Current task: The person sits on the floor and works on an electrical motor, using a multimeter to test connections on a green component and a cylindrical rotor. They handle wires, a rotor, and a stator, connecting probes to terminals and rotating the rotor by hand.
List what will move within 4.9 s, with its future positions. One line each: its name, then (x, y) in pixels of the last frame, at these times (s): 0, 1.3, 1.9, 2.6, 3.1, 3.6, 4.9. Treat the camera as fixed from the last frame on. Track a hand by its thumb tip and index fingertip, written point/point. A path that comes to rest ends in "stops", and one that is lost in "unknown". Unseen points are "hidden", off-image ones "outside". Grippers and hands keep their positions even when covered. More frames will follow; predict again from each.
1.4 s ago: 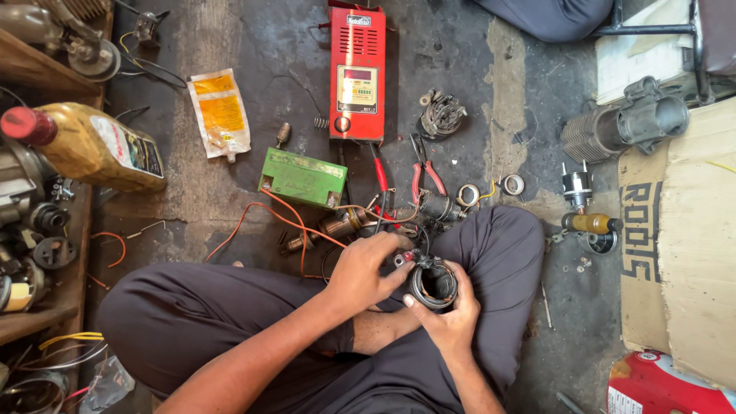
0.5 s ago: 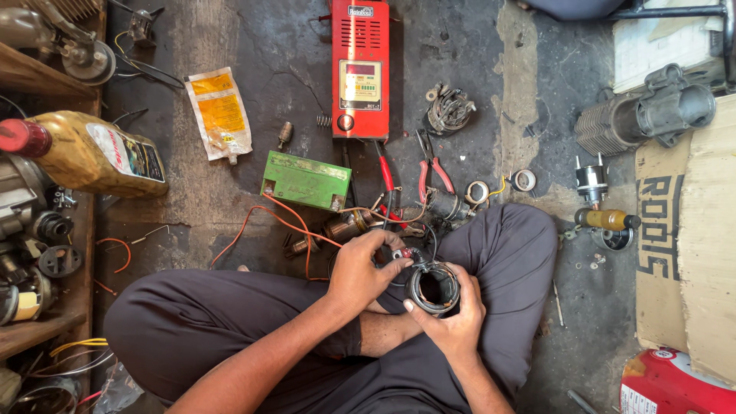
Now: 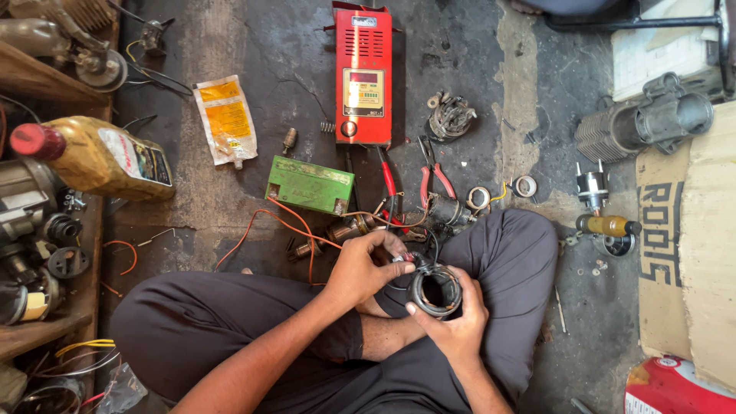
black cylindrical stator housing: (436, 292) (434, 230) (426, 235) (436, 229) (506, 140) (502, 150) (502, 150)
metal rotor with pinion gear: (333, 237) (333, 237) (333, 237) (333, 237) (333, 237) (333, 237) (468, 279)
black test lead: (435, 244) (414, 288) (402, 286) (405, 286) (426, 275) (423, 281) (423, 281)
left hand: (410, 266)/(398, 252) (409, 275)/(391, 271) (394, 236)/(396, 241) (395, 243)/(390, 249) (409, 304)/(410, 285) (383, 299)/(381, 278) (424, 345)/(432, 333)
right hand: (412, 302)/(448, 268) (408, 238)/(446, 212) (403, 242)/(441, 214) (414, 236)/(448, 210) (482, 146)/(519, 134) (461, 182)/(487, 159) (456, 294)/(485, 288)

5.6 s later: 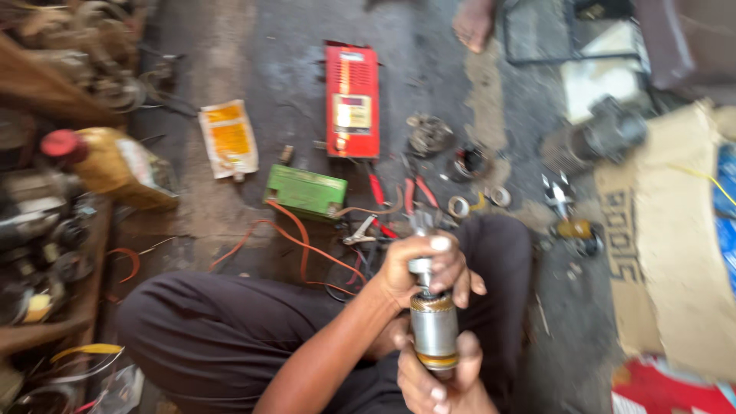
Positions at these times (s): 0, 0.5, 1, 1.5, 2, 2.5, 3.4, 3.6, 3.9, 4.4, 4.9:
metal rotor with pinion gear: (431, 316) (412, 322) (403, 320) (394, 330) (406, 347) (434, 363) (416, 390) (416, 381) (409, 352) (368, 294) (351, 265)
left hand: (443, 240)/(433, 267) (432, 254)/(422, 281) (424, 243)/(415, 272) (414, 253)/(405, 284) (455, 356)/(445, 356) (483, 365)/(450, 357) outside/(427, 395) (445, 411)/(428, 388) (447, 366)/(419, 352) (383, 310)/(371, 299) (358, 267)/(353, 263)
right hand: (471, 342)/(415, 347) (453, 342)/(410, 348) (455, 341)/(417, 359) (456, 349)/(414, 368) (448, 351)/(407, 348) (476, 355)/(445, 344) (488, 359)/(464, 338) (490, 360)/(464, 338) (488, 355)/(462, 333) (460, 312)/(440, 299) (436, 305)/(424, 290)

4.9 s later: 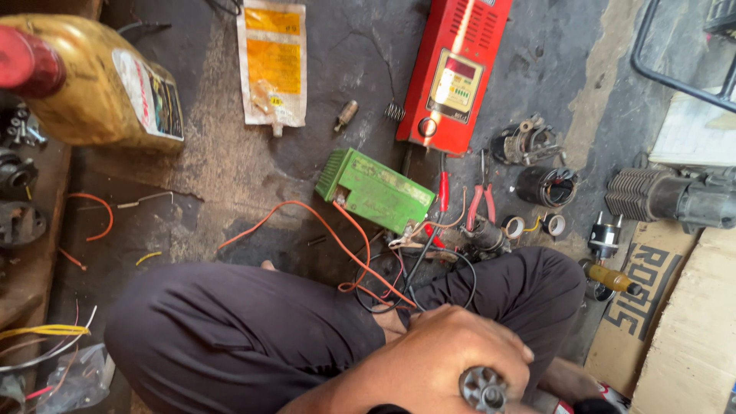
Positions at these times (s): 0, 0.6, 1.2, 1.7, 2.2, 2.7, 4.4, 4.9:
metal rotor with pinion gear: (483, 389) (455, 329) (521, 304) (528, 338) (559, 412) (575, 369) (522, 308) (523, 315)
left hand: outside/(494, 396) (511, 332)/(481, 337) (529, 239)/(566, 254) outside/(567, 410) (570, 374)/(515, 372) (627, 376)/(556, 360) (565, 272)/(509, 288) (555, 246)/(515, 291)
right hand: (516, 397)/(484, 349) (426, 368)/(429, 314) (502, 350)/(484, 318) (500, 349)/(510, 283) (481, 288)/(503, 276) (472, 274)/(493, 263) unknown

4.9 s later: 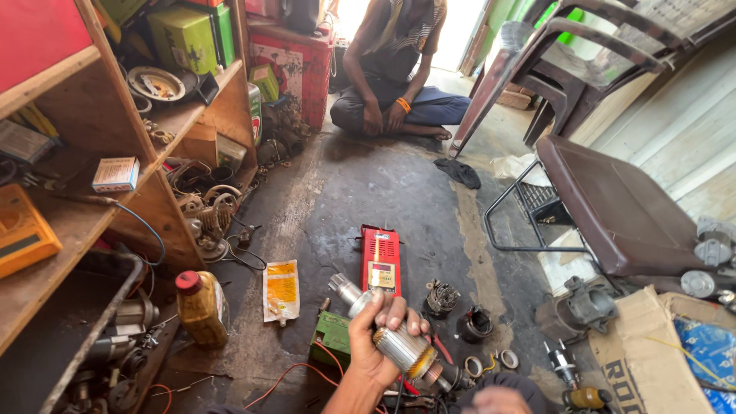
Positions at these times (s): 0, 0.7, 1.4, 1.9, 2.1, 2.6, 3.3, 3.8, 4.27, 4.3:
strip of sandpaper: hidden (473, 362) (442, 368) (435, 372) (433, 373) (434, 378) (431, 380) (433, 375) (420, 395) (419, 395)
right hand: (472, 398)/(464, 389) (467, 364)/(478, 358) (435, 385)/(431, 370) (424, 374)/(435, 357) (426, 376)/(432, 358) (423, 377)/(429, 366) (427, 376)/(434, 374) (423, 385)/(428, 376) (431, 362)/(436, 367) (430, 361)/(436, 366)

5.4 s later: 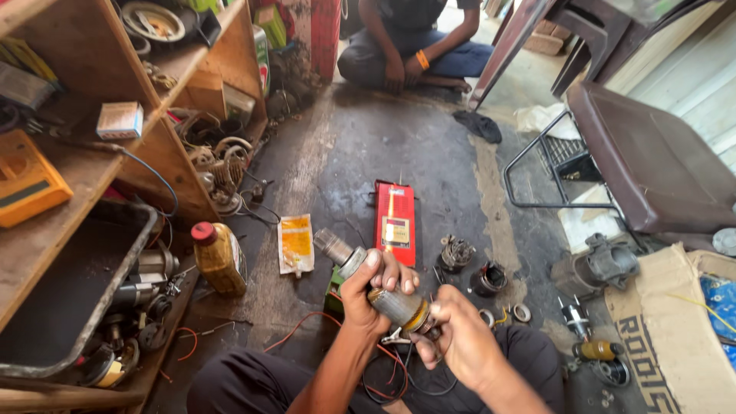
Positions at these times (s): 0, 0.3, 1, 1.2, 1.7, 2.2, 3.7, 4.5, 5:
right hand: (433, 304)/(441, 311) (430, 326)/(435, 327) (437, 315)/(448, 324) (437, 325)/(443, 328) (433, 322)/(440, 328) (433, 327)/(440, 330) (431, 313)/(437, 319) (430, 333)/(438, 335) (425, 329)/(437, 333)

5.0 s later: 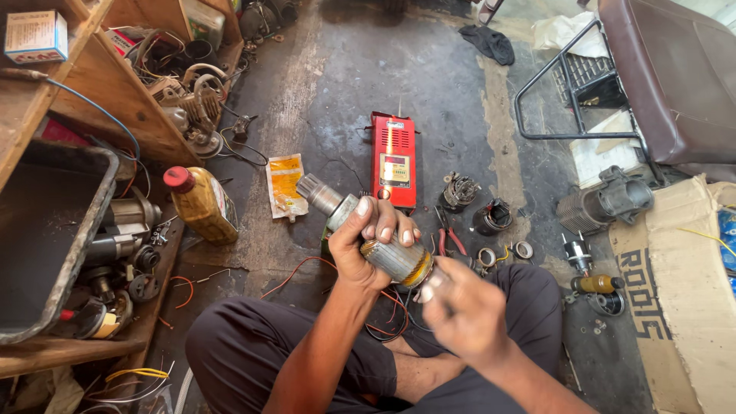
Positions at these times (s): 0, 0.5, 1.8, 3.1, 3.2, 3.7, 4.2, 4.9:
metal rotor with pinion gear: (381, 244) (377, 248) (383, 250) (381, 249) (385, 252) (380, 253) (389, 243) (401, 236)
strip of sandpaper: (432, 283) (436, 294) (436, 298) (430, 291) (436, 301) (434, 300) (444, 291) (442, 283)
left hand: (360, 201)/(366, 236) (356, 206)/(361, 240) (370, 211)/(372, 243) (369, 207)/(370, 239) (371, 209)/(372, 241) (364, 211)/(366, 245) (386, 207)/(386, 221) (396, 199)/(403, 219)
right hand: (434, 277)/(446, 281) (435, 291)/(444, 291) (445, 262)/(448, 268) (436, 285)/(444, 285) (443, 263)/(444, 267) (443, 267)/(447, 272) (432, 281)/(444, 277) (441, 270)/(452, 275)

